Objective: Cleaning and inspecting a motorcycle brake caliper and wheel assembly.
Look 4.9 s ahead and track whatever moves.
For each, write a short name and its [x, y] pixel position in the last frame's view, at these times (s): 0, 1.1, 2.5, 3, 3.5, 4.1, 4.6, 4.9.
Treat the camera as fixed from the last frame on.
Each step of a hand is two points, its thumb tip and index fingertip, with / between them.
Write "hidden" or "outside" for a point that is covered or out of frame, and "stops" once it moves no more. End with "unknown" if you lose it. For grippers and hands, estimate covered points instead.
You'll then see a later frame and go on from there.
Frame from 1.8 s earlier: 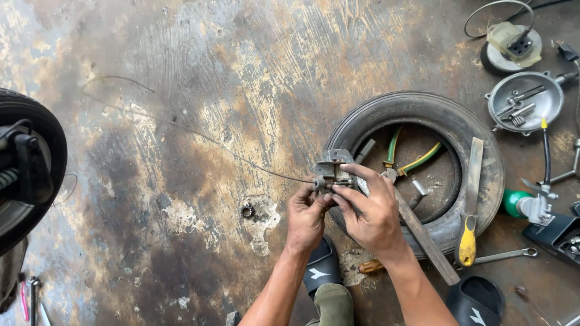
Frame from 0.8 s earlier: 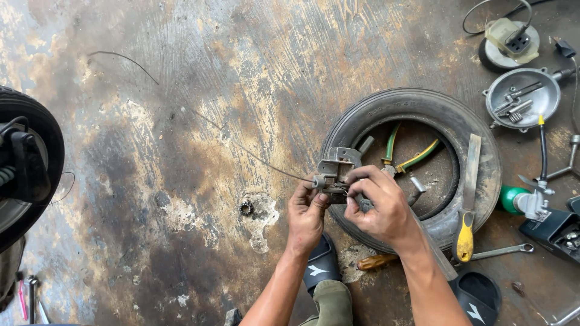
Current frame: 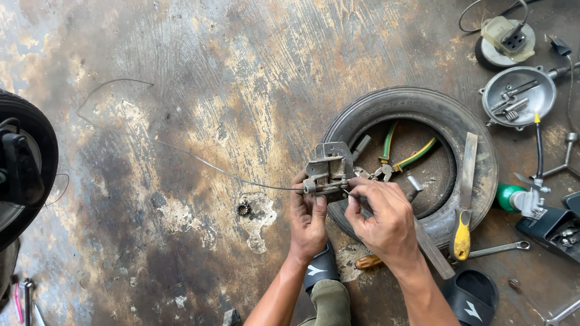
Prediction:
grey metal caliper bracket with hinged arm: [330, 172] [328, 181] [331, 181] [333, 180] [335, 182] stops
long thin bent wire: [177, 149] [186, 164] [178, 150] [182, 151] [177, 143] [184, 155] [177, 141] [185, 152]
left hand: [322, 198]/[316, 180] [322, 200]/[314, 177] [348, 207]/[319, 180] [348, 207]/[324, 181] [337, 196]/[322, 178] [312, 181]/[323, 175] stops
right hand: [352, 195]/[349, 196] [353, 251]/[369, 186] [337, 197]/[332, 193] [354, 199]/[353, 201] [348, 205]/[354, 203] [350, 205]/[350, 203] [352, 204]/[355, 201] [352, 207]/[358, 206]

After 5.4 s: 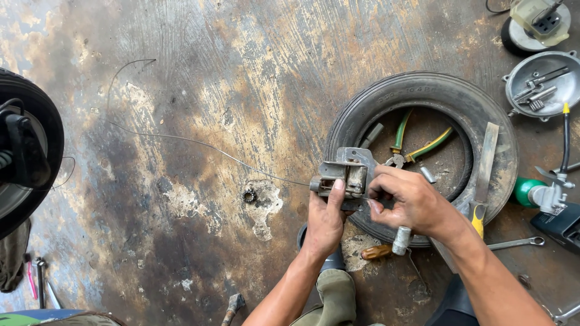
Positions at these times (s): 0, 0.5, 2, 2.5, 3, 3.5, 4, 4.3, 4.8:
grey metal caliper bracket with hinged arm: [349, 179] [352, 183] [356, 182] [356, 183] [358, 184] stops
long thin bent wire: [186, 139] [185, 133] [192, 126] [199, 136] [202, 136] [204, 131] [189, 114] [188, 109] [198, 124]
left hand: [338, 180]/[337, 175] [327, 182]/[336, 185] [352, 197]/[339, 179] [348, 199]/[339, 181] [348, 202]/[340, 182] [350, 201]/[341, 182] [360, 204]/[348, 184] stops
right hand: [370, 207]/[380, 205] [377, 209]/[383, 208] [387, 210]/[386, 198] [391, 213]/[390, 201] [387, 219]/[383, 198] [386, 210]/[385, 199] [398, 199]/[381, 184] [396, 204]/[381, 189] [386, 209]/[380, 200]

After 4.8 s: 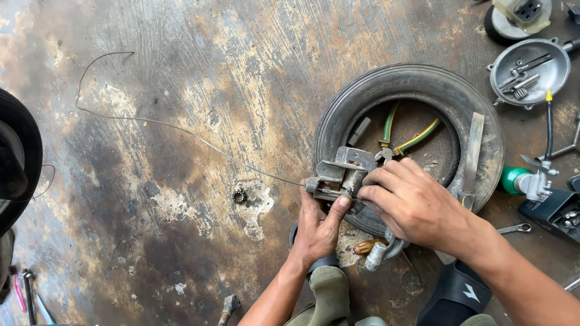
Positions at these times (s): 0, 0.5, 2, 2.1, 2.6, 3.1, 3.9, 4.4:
long thin bent wire: [172, 126] [168, 118] [165, 121] [165, 120] [166, 122] [168, 119] [170, 125] [171, 98]
right hand: [372, 203]/[365, 195] [375, 197]/[367, 190] [358, 188]/[359, 186] [359, 188]/[360, 186] [367, 195]/[359, 196] [367, 198]/[359, 197] [370, 200]/[362, 202] [368, 194]/[356, 199]

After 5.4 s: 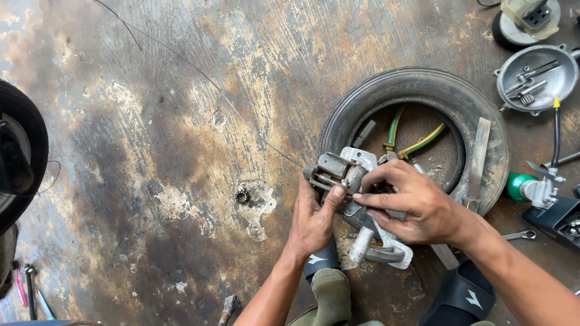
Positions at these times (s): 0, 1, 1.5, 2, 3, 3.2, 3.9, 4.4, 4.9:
grey metal caliper bracket with hinged arm: [350, 188] [359, 179] [358, 180] [349, 172] [348, 173] [345, 170] [330, 194] stops
long thin bent wire: [198, 71] [206, 108] [212, 97] [213, 99] [199, 125] [199, 121] [224, 114] [229, 113] [228, 113]
left hand: [344, 190]/[330, 172] [338, 173]/[348, 190] [340, 174]/[350, 190] [333, 173]/[349, 183] [330, 175]/[344, 180] [330, 174]/[346, 181] [325, 178]/[362, 180] [322, 177]/[366, 177] [323, 176]/[367, 175]
right hand: [373, 207]/[357, 205] [372, 166]/[351, 176] [372, 165]/[359, 177] [358, 199]/[365, 196] [357, 188]/[360, 185] [363, 189]/[367, 186] [370, 211]/[372, 211] [370, 209]/[372, 207] [365, 201]/[365, 206]

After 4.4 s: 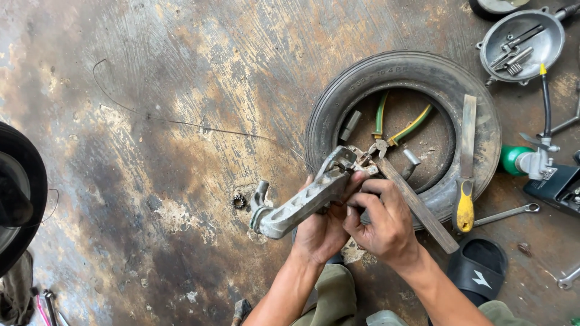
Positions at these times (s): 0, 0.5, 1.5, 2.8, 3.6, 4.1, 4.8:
grey metal caliper bracket with hinged arm: [308, 197] [310, 195] [330, 189] [362, 159] stops
long thin bent wire: [198, 127] [197, 127] [185, 130] [190, 101] [196, 102] [198, 101] [195, 91]
left hand: [304, 177]/[347, 171] [305, 176]/[348, 169] [312, 174]/[336, 169] [330, 173]/[327, 169] [327, 175]/[323, 174] [334, 175]/[329, 173] [326, 173]/[319, 176]
right hand: [350, 205]/[352, 203] [345, 198]/[346, 202] [344, 213]/[352, 171] [389, 148]/[392, 154] [387, 154]/[393, 159] [389, 156]/[394, 159] [380, 163]/[390, 161]

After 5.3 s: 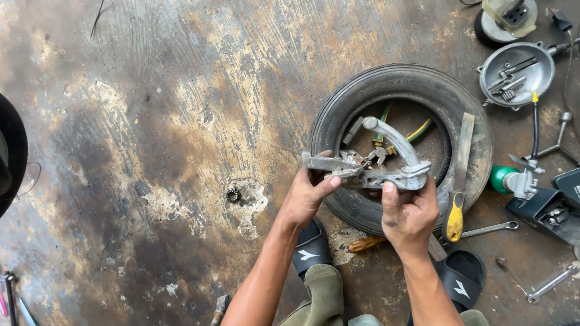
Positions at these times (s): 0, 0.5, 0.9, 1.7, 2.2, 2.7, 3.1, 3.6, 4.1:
grey metal caliper bracket with hinged arm: [373, 172] [364, 164] [362, 160] [361, 163] [359, 170] [358, 170] [358, 169] [367, 164] [374, 160]
long thin bent wire: [201, 91] [194, 88] [187, 91] [192, 131] [205, 128] [209, 138] [207, 132] stops
left hand: [340, 183]/[328, 154] [329, 178]/[314, 144] [329, 174]/[306, 151] [331, 168]/[305, 147] [328, 172]/[306, 153] [331, 170]/[305, 151] [333, 166]/[305, 148] [348, 166]/[315, 146] [361, 158]/[326, 137]
right hand: [389, 182]/[400, 176] [382, 172]/[387, 160] [378, 173]/[378, 156] [377, 173]/[380, 164] [369, 177]/[374, 170] [371, 183]/[375, 176] [369, 179]/[375, 173] [383, 181]/[390, 174] [389, 171]/[395, 164]

